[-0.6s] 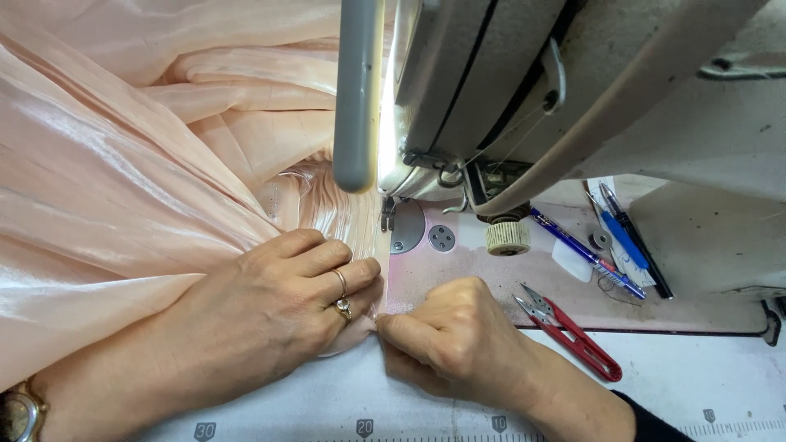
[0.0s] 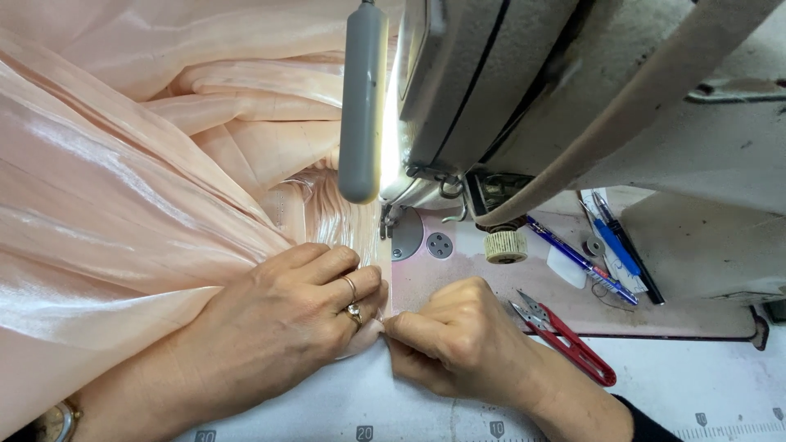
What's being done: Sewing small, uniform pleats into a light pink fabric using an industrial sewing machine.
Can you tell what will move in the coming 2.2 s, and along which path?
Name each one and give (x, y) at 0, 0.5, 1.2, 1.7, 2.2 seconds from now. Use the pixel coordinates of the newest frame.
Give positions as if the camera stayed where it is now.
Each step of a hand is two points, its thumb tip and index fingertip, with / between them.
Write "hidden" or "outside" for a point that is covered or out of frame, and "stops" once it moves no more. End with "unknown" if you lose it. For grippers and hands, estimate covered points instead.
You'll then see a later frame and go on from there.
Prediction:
left hand: (371, 311)/(361, 307) (375, 303)/(370, 283) (376, 301)/(357, 298) (379, 299)/(350, 301) (378, 289)/(345, 304)
right hand: (390, 326)/(426, 349) (399, 311)/(429, 337) (389, 305)/(411, 323) (389, 302)/(391, 304) (391, 297)/(423, 326)

